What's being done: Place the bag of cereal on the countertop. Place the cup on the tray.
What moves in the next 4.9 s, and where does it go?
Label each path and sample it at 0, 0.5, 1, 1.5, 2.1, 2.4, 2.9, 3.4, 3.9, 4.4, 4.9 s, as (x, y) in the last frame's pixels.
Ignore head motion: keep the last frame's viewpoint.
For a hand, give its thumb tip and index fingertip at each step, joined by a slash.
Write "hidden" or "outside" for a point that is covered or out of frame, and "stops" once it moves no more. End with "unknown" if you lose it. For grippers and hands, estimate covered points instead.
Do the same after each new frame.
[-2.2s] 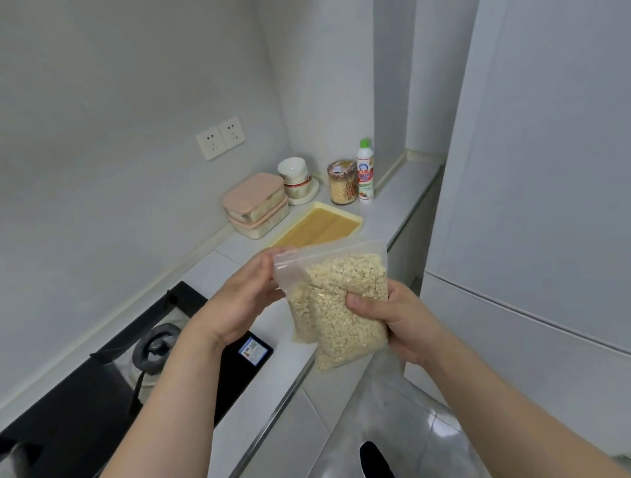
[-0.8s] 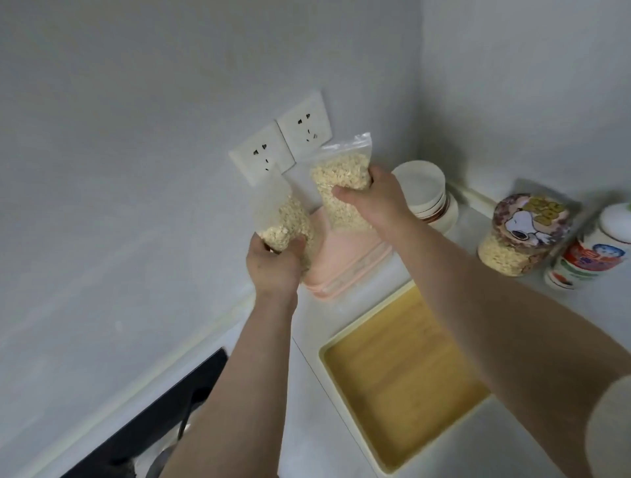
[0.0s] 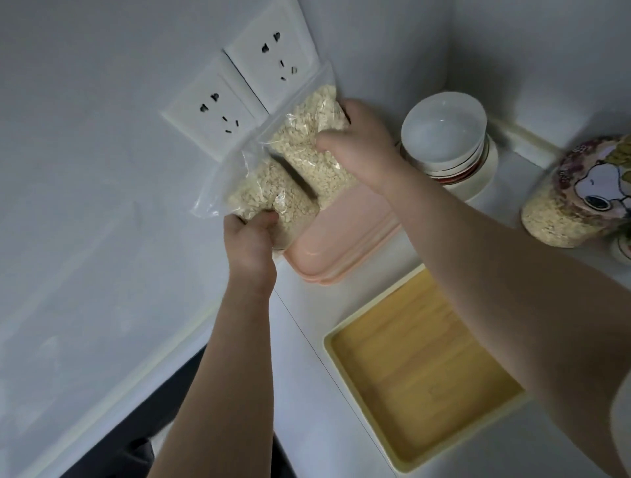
larger clear bag of oats: (312, 138) (312, 141) (321, 149) stops
left hand: (277, 218)/(261, 213) (273, 237)/(243, 240) outside outside unknown
right hand: (315, 146)/(321, 128) (340, 168)/(358, 125) outside unknown

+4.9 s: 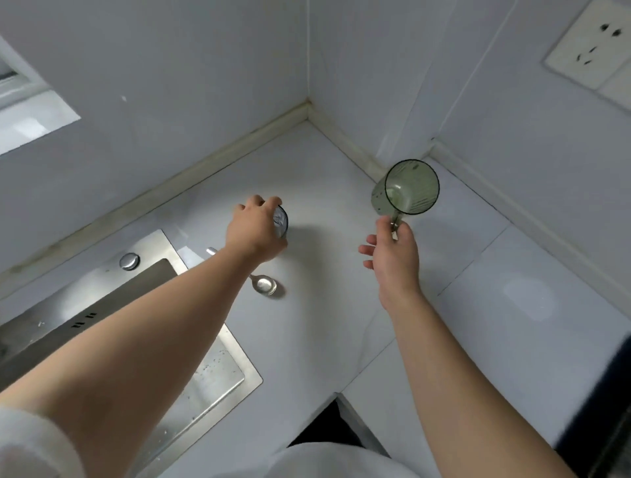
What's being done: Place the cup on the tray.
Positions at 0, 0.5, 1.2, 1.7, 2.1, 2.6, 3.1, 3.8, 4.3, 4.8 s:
grey faceted glass: (274, 222) (448, 353) hidden hidden hidden hidden hidden hidden hidden hidden
green ribbed mug: (406, 190) outside hidden hidden hidden hidden outside outside outside outside
left hand: (285, 240)/(278, 202) (460, 417)/(493, 324) unknown
right hand: (386, 217)/(378, 226) (619, 445)/(563, 428) unknown

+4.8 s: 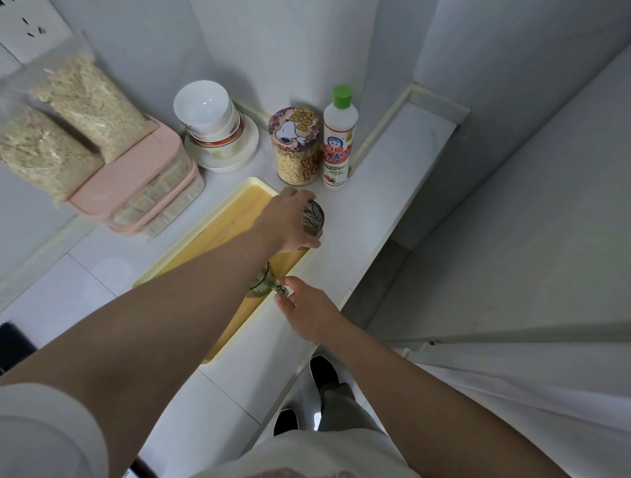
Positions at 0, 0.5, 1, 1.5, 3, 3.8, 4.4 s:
green ribbed mug: (259, 279) (248, 271) (267, 254) (267, 260) hidden hidden hidden
left hand: (321, 243)/(311, 193) (261, 193)/(251, 191) (230, 231)/(224, 231) (203, 287)/(194, 280) unknown
right hand: (277, 291)/(279, 279) (275, 283)/(275, 282) (290, 269)/(289, 270) (287, 290)/(286, 288) unknown

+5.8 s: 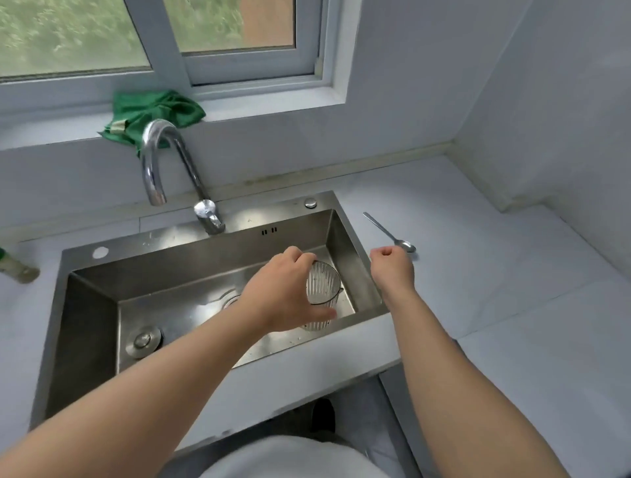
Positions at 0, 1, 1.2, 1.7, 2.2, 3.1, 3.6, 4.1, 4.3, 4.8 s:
grey ribbed mug: (317, 293) (331, 262) (317, 257) (218, 282) (130, 359) outside hidden hidden hidden hidden
metal spoon: (390, 234) (382, 224) (366, 209) (251, 237) (128, 310) hidden hidden hidden hidden hidden
left hand: (340, 312)/(319, 258) (356, 270)/(332, 230) (343, 263)/(315, 223) (236, 293)/(199, 241) (108, 404)/(94, 317) outside unknown
right hand: (379, 253)/(372, 258) (398, 234)/(396, 229) (378, 217)/(375, 216) (248, 229)/(245, 237) (123, 307)/(120, 318) unknown

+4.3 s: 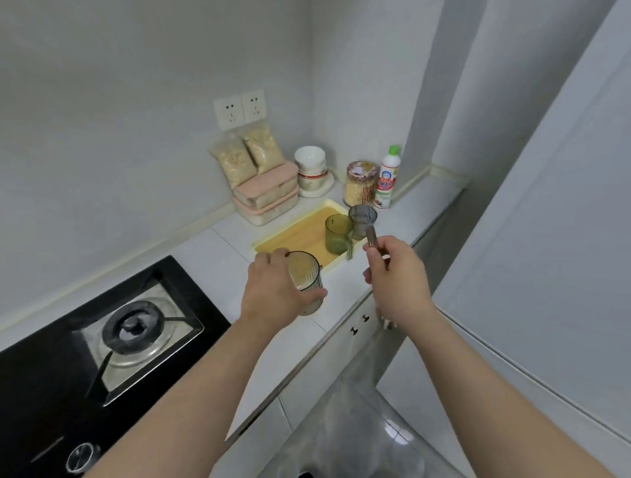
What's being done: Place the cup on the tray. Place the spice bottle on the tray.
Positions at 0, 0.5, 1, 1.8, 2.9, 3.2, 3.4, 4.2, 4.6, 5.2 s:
grey ribbed mug: (303, 279) (308, 242) (308, 247) (314, 248) (316, 249) (316, 249) hidden hidden hidden hidden
metal spoon: (375, 251) (389, 196) (377, 201) (374, 214) hidden hidden hidden hidden hidden hidden
left hand: (327, 290)/(286, 250) (331, 226)/(301, 217) (330, 231)/(305, 228) (336, 230)/(301, 225) (202, 226)/(204, 230) (15, 384)/(30, 377) outside unknown
right hand: (373, 245)/(366, 251) (395, 178)/(395, 180) (381, 195)/(384, 191) (378, 213)/(386, 209) (215, 196)/(223, 216) (61, 291)/(67, 322) outside unknown

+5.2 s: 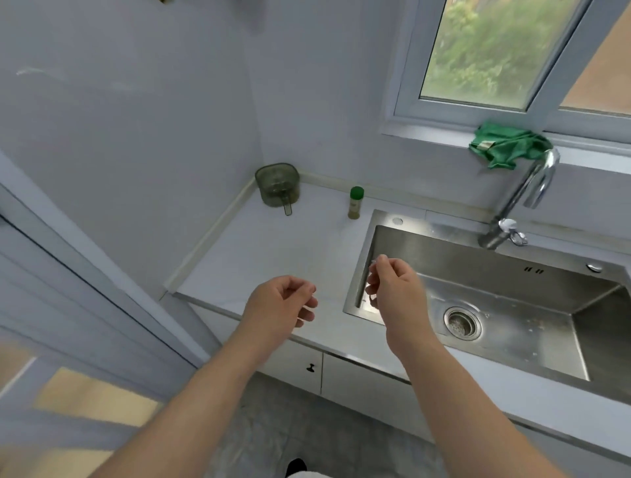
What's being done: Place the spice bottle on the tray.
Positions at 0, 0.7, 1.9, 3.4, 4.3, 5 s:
spice bottle with green cap: (355, 202) (355, 202) (362, 188) (415, 216) outside hidden
white plastic fork: hidden hidden hidden (378, 195) outside hidden
left hand: (308, 285)/(313, 292) (289, 213)/(293, 215) (302, 210)/(303, 213) (367, 208)/(366, 213) outside unknown
right hand: (382, 259)/(368, 272) (362, 201)/(371, 202) (352, 187)/(358, 189) (397, 211)/(404, 214) outside unknown

